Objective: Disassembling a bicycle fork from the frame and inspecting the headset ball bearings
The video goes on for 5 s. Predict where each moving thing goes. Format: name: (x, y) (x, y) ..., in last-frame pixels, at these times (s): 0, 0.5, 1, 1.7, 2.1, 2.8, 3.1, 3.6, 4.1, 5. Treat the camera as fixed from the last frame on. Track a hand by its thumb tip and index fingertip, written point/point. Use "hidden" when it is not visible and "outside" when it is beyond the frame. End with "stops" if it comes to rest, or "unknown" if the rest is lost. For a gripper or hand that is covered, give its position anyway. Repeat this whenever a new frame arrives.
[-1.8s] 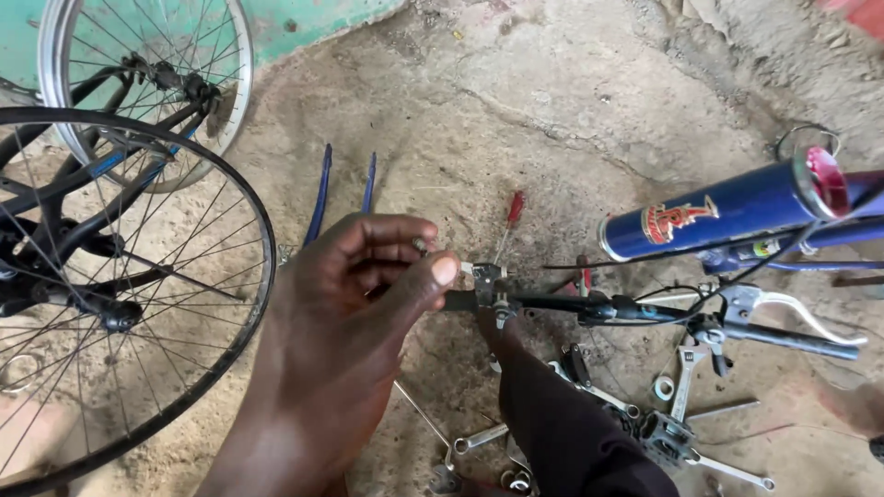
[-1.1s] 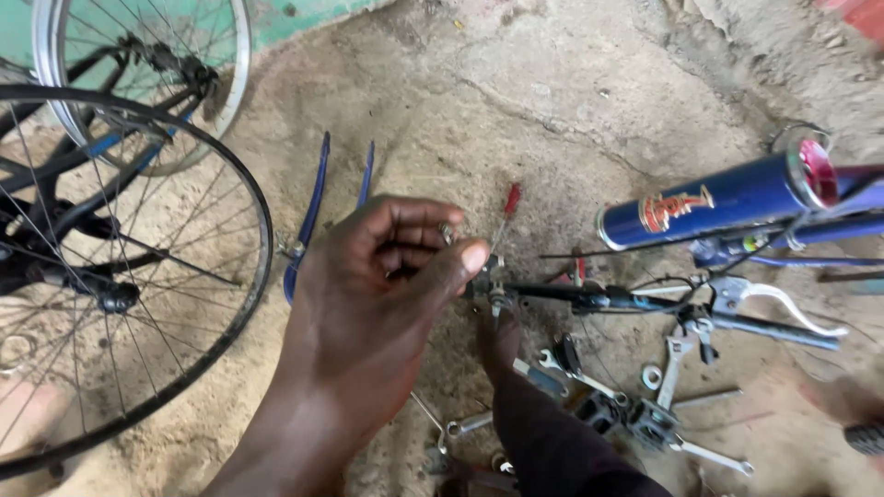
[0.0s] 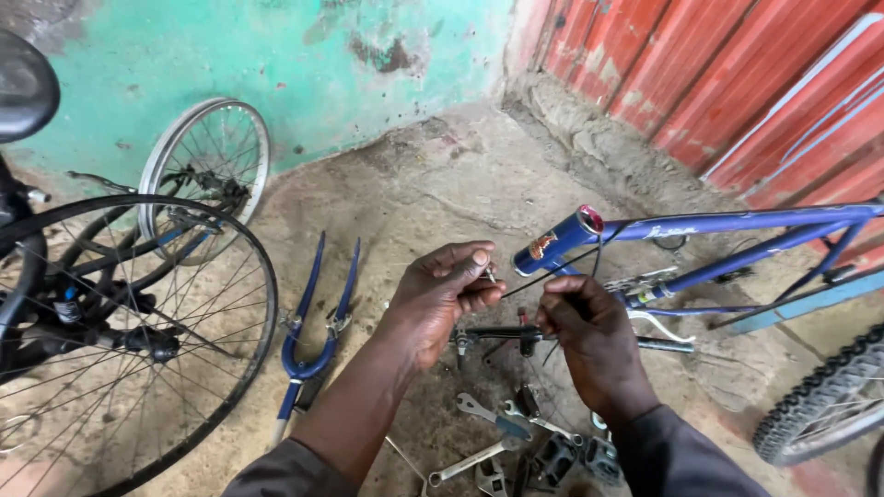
metal ball bearing ring: (489, 273) (507, 282) (510, 279) (520, 281) (523, 283) (523, 287) (522, 286) (520, 277) (521, 274) (534, 274)
left hand: (485, 256)/(491, 250) (503, 260)/(509, 258) (506, 258)/(509, 255) (521, 267)/(522, 263) (522, 267)/(523, 267) (524, 268)/(521, 268) (520, 267)/(518, 271) (511, 260)/(513, 263) (509, 253)/(518, 279) (533, 262)/(535, 268)
right hand: (542, 299)/(540, 286) (545, 285)/(535, 278) (538, 288)/(534, 278) (534, 283)/(513, 279) (536, 284)/(516, 299) (518, 289)/(503, 284) (522, 290)/(508, 292) (520, 290)/(524, 271) (534, 282)/(536, 267) (540, 275)/(534, 278)

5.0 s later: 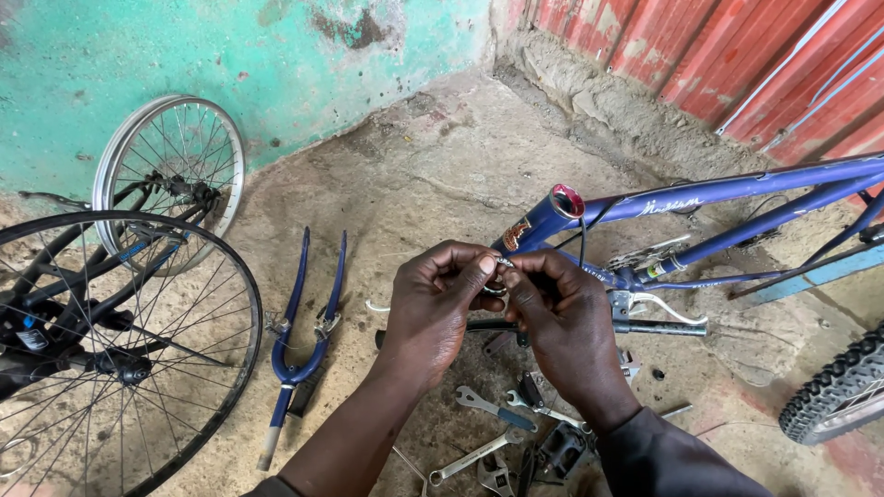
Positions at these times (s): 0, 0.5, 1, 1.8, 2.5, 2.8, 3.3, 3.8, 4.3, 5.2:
metal ball bearing ring: (499, 273) (504, 277) (507, 280) (510, 269) (516, 280) (505, 264) (504, 258) stops
left hand: (494, 261)/(499, 266) (506, 261)/(512, 257) (511, 270)/(513, 268) (487, 258)/(504, 246) (512, 301)/(523, 254) (504, 290)/(507, 248) (492, 280)/(502, 239) (496, 272)/(494, 254) (501, 267)/(491, 243) (499, 271)/(485, 250)
right hand: (506, 274)/(501, 277) (522, 269)/(503, 276) (524, 268)/(506, 282) (528, 263)/(520, 248) (532, 267)/(527, 257) (510, 302)/(514, 248) (501, 284)/(525, 254) (526, 269)/(538, 253) (518, 267)/(532, 245) (516, 276)/(531, 252)

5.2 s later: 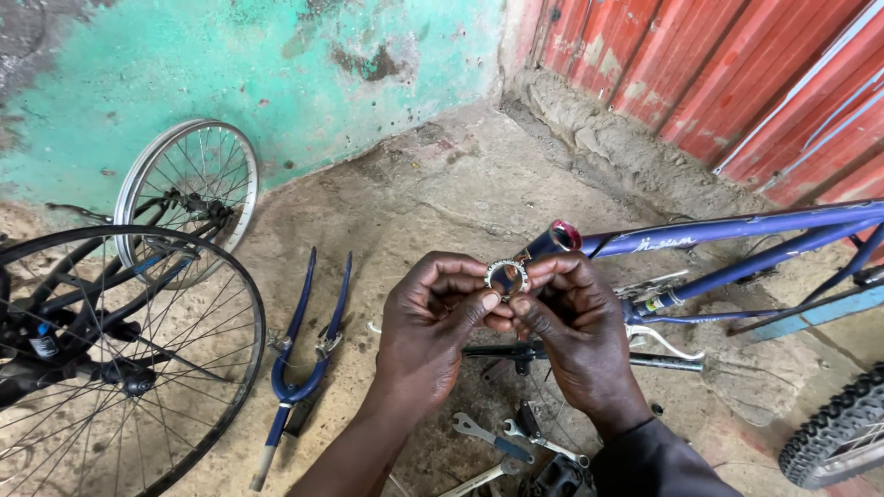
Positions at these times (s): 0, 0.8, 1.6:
metal ball bearing ring: (507, 280) (481, 277) (491, 272)
left hand: (499, 295)/(487, 274) (471, 292)/(464, 274) (480, 287)/(470, 274)
right hand: (515, 300)/(530, 278) (489, 296)/(508, 266) (497, 293)/(515, 273)

